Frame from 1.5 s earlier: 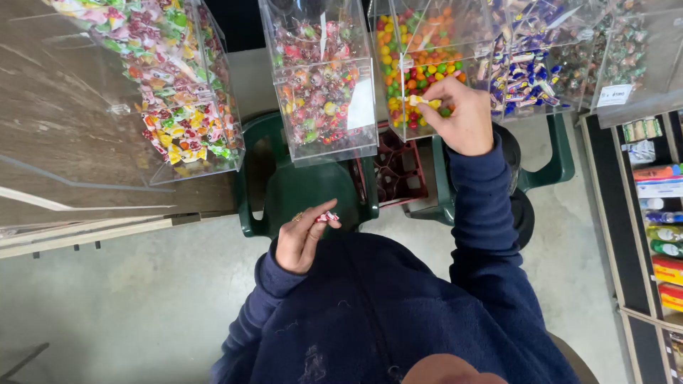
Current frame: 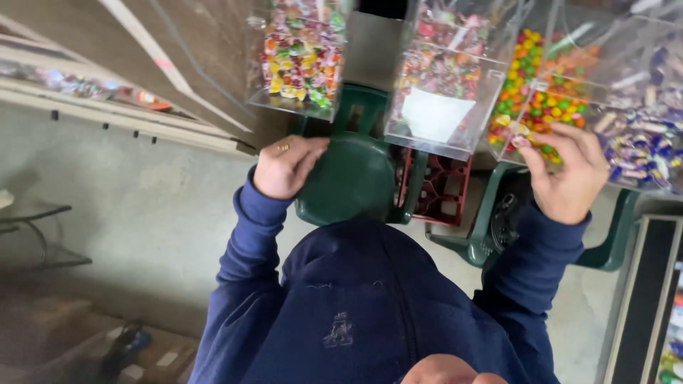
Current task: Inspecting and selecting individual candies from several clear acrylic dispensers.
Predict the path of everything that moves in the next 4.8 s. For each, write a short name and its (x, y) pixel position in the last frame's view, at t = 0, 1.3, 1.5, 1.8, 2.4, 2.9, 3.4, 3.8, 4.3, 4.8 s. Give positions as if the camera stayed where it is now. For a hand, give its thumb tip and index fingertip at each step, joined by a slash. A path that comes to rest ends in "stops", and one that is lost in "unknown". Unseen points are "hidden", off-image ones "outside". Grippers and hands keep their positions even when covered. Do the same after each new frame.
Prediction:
pink and white wrapped candy: hidden (386, 233) (396, 224) (576, 137) (530, 112) stops
green wrapped candy: hidden hidden hidden hidden hidden hidden (334, 125) (397, 216) (544, 137) (550, 134)
left hand: (317, 151)/(324, 141) (366, 243)/(379, 232) (374, 236)/(391, 222) (359, 198)/(364, 182) (321, 174)/(324, 167) (308, 78)/(312, 79) (330, 134)/(337, 121) (398, 219)/(404, 205) (376, 194)/(377, 186) (291, 66)/(299, 57)
right hand: (525, 148)/(540, 141) (385, 239)/(386, 218) (403, 231)/(406, 218) (580, 140)/(592, 132) (545, 160)/(552, 154) (455, 201)/(462, 196) (422, 218)/(424, 207) (401, 222)/(405, 208) (554, 139)/(567, 138) (514, 160)/(521, 162)

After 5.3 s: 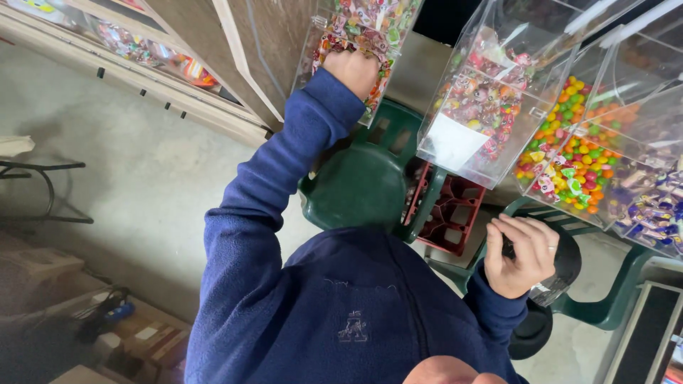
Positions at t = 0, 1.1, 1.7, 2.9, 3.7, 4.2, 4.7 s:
purple and white wrapped candy: hidden hidden hidden (422, 193) (582, 204) hidden hidden
left hand: (369, 69)/(363, 73) (400, 231)/(407, 214) (350, 92)/(358, 88) (399, 191)/(411, 180) (401, 231)/(415, 215) (342, 85)/(346, 82) (345, 76)/(351, 67)
right hand: (490, 221)/(498, 220) (594, 213)/(606, 216) (562, 231)/(575, 224) (419, 234)/(432, 207) (585, 209)/(593, 210) (557, 221)/(576, 213) (528, 223)/(542, 220)

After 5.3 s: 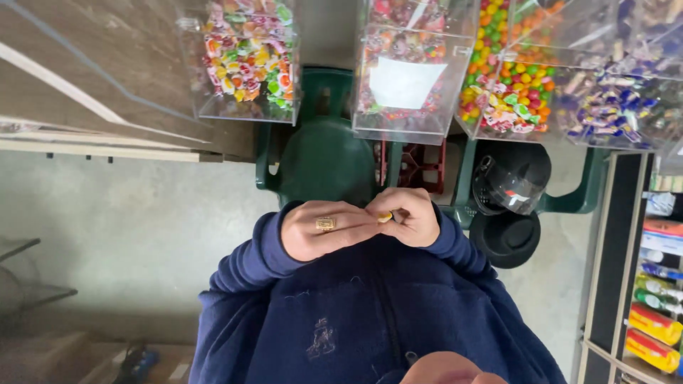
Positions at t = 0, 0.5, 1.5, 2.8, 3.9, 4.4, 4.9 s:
clear acrylic dispenser lid with white label: (410, 83) (410, 83) hidden outside stops
yellow and white wrapped candy: (385, 217) (541, 90) (506, 98) stops
left hand: (359, 240)/(373, 228) (353, 196)/(368, 182) unknown
right hand: (375, 225)/(377, 207) (535, 113)/(543, 97) (463, 181)/(468, 173) (353, 197)/(359, 180) (381, 120)/(387, 104) (349, 184)/(355, 171) (370, 146)/(377, 145)

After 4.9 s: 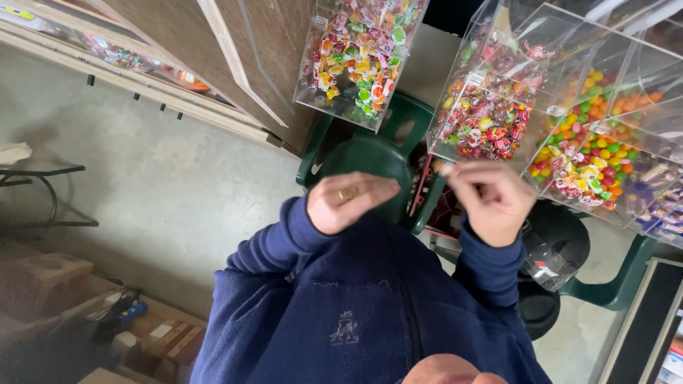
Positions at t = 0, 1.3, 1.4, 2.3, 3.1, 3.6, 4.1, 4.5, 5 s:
orange and white wrapped candy: (443, 167) (499, 119) stops
orange and white wrapped candy: hidden (411, 207) (407, 221) (512, 127) stops
orange and white wrapped candy: hidden hidden hidden hidden (429, 213) (478, 162) (528, 110) stops
left hand: (374, 199)/(392, 182) (397, 227)/(417, 214) (395, 236)/(414, 224) (361, 74)/(359, 76) (388, 214)/(409, 198) (345, 97)/(348, 89) (347, 76)/(345, 75) (349, 81)/(352, 77) (407, 209)/(414, 201)
right hand: (453, 176)/(460, 177) (417, 224)/(424, 209) (412, 230)/(417, 219) (498, 149)/(519, 134) (421, 213)/(422, 203) (515, 132)/(517, 124) (501, 161)/(514, 156) (468, 181)/(479, 178) (408, 208)/(427, 198)

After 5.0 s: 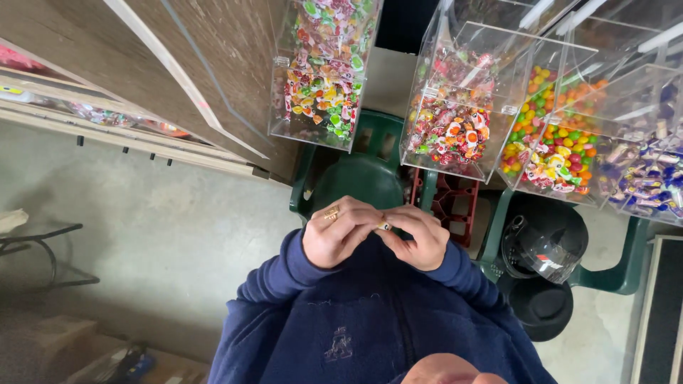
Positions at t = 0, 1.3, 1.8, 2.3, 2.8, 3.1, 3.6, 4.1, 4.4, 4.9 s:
yellow and white wrapped candy: (383, 225) (479, 124) (479, 124) (479, 124) (479, 124) hidden hidden hidden hidden hidden
green and white wrapped candy: hidden hidden hidden (383, 210) (482, 155) (476, 117) (463, 109) stops
left hand: (374, 224)/(376, 216) (331, 113)/(341, 108) (328, 124)/(339, 114) (379, 212)/(380, 196) (373, 224)/(380, 214) (381, 236)/(384, 225) (314, 122)/(315, 119) (314, 107)/(314, 105) (349, 148)/(353, 145) (381, 218)/(385, 209)
right hand: (379, 222)/(393, 210) (445, 182)/(464, 164) (441, 197)/(455, 185) (388, 226)/(400, 205) (478, 168)/(486, 167) (485, 147)/(479, 121) (460, 165)/(458, 157) (451, 182)/(452, 178) (411, 200)/(421, 183) (433, 190)/(441, 187)

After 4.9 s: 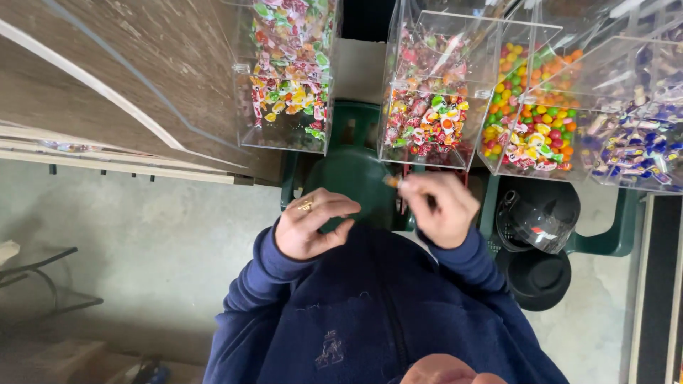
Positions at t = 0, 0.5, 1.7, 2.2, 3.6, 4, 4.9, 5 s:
red and white wrapped candy: hidden hidden (433, 141) (439, 111) hidden hidden hidden hidden
orange and white wrapped candy: hidden hidden hidden hidden (449, 141) (437, 120) hidden hidden
left hand: (351, 222)/(352, 213) (279, 118)/(281, 115) (300, 189)/(298, 183) (277, 101)/(277, 105) (330, 230)/(343, 217) (276, 124)/(278, 120) (295, 159)/(281, 124) (293, 157)/(282, 128)
right hand: (404, 185)/(410, 182) (410, 123)/(416, 118) (430, 147)/(435, 153) (430, 137)/(439, 127) (447, 152)/(454, 152) (445, 140)/(447, 127) (434, 179)/(438, 175) (429, 182)/(433, 176)

